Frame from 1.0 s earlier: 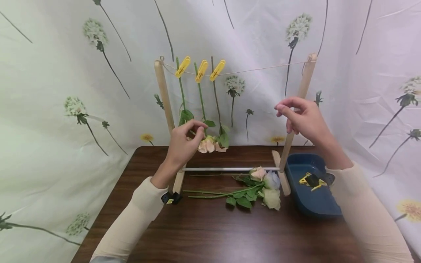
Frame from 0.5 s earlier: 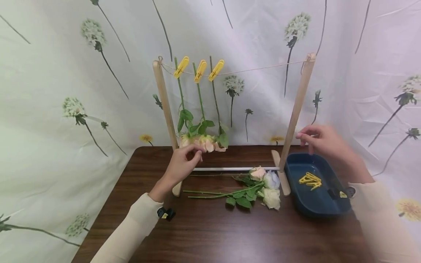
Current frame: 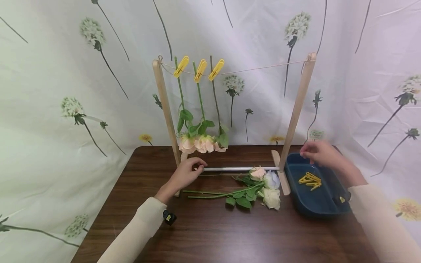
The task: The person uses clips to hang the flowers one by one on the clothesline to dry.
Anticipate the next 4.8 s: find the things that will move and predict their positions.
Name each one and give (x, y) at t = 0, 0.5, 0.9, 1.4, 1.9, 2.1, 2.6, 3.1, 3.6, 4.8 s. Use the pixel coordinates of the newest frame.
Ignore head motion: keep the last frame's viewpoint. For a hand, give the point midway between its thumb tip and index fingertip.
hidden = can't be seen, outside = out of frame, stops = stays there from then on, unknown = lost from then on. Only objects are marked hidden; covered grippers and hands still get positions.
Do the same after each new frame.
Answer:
pink rose: (241, 177) (241, 177) (241, 177) (241, 177) (240, 175) (239, 174) (229, 170) (224, 169) (227, 166) (233, 131)
yellow clothespin: (305, 180) (305, 180) (305, 180) (304, 181) (301, 174) (299, 166) (300, 153) (298, 143) (303, 134) (259, 111)
left hand: (197, 166) (194, 173) (193, 178) (193, 178) (191, 175) (191, 170) (189, 157) (200, 154) (208, 147) (226, 103)
right hand: (292, 155) (296, 169) (296, 179) (295, 180) (292, 173) (291, 166) (288, 154) (287, 144) (294, 134) (253, 111)

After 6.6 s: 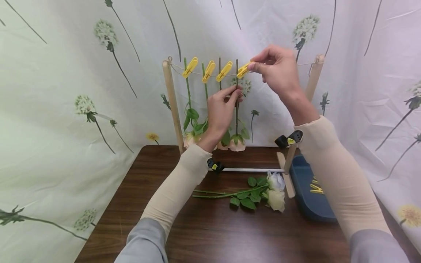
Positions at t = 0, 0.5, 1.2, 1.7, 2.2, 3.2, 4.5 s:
left hand: (233, 88) (232, 89) (231, 90) (223, 102) (211, 139) (202, 192) (197, 191)
right hand: (240, 65) (236, 67) (243, 62) (265, 83) (285, 120) (306, 170) (311, 181)

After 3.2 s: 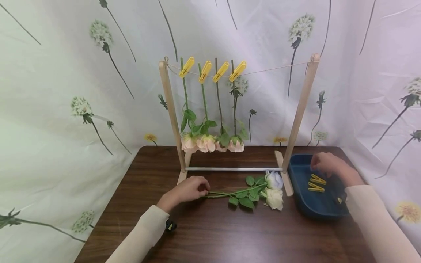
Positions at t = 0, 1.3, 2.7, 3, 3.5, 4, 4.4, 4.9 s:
pale blue rose: (249, 188) (249, 185) (234, 166) (237, 161) (240, 150) (249, 139) (253, 132) (254, 125)
yellow clothespin: (318, 180) (315, 179) hidden hidden (306, 131) (291, 125) (285, 118) (273, 96)
left hand: (200, 192) (196, 191) (210, 154) (219, 151) (227, 138) (243, 124) (251, 112) (253, 98)
right hand: (304, 168) (309, 180) (293, 145) (291, 137) (291, 130) (278, 126) (272, 114) (264, 92)

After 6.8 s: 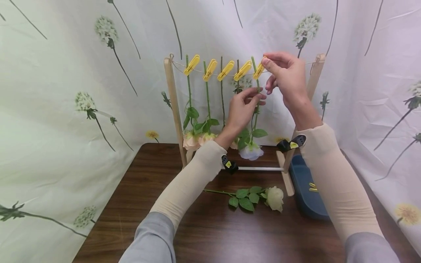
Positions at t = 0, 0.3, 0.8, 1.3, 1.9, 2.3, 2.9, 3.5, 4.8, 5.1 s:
cream white rose: (247, 197) (247, 197) (247, 197) (247, 197) (247, 197) (247, 197) (247, 197) (247, 197) (247, 185) (242, 182)
yellow clothespin: (314, 188) (314, 188) (314, 188) (314, 188) (314, 188) (314, 188) (314, 188) (314, 188) (306, 164) (305, 161)
left hand: (253, 92) (252, 91) (247, 96) (236, 122) (217, 148) (204, 165) (194, 184) (190, 188) (198, 165) (198, 156)
right hand: (252, 59) (259, 57) (276, 66) (286, 88) (302, 121) (300, 144) (302, 174) (303, 186) (293, 165) (292, 153)

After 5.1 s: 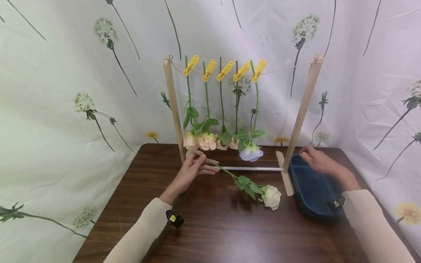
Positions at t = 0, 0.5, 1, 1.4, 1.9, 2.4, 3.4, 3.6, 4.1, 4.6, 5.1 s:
cream white rose: (242, 182) (236, 175) (235, 171) (238, 167) (252, 157) (269, 140) (275, 121) stops
yellow clothespin: (305, 160) (304, 154) (303, 147) (296, 135) (291, 122) (290, 103) (292, 71) (290, 63) (284, 64) (283, 67) (283, 68)
left hand: (197, 156) (207, 155) (211, 154) (219, 147) (241, 134) (264, 118) (270, 95) (270, 93) stops
right hand: (292, 153) (286, 146) (288, 143) (285, 136) (280, 121) (280, 99) (286, 62) (285, 54) (277, 54) (276, 56) (276, 58)

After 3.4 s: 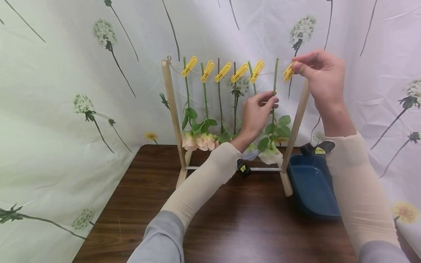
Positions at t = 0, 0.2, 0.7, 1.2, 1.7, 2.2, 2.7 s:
yellow clothespin: (289, 72) (287, 64) (281, 65) stops
left hand: (267, 95) (268, 93) (268, 91) (267, 89) (267, 91) (265, 92) (254, 104)
right hand: (283, 62) (282, 55) (275, 55) (273, 57) (273, 59) (284, 56) (287, 69)

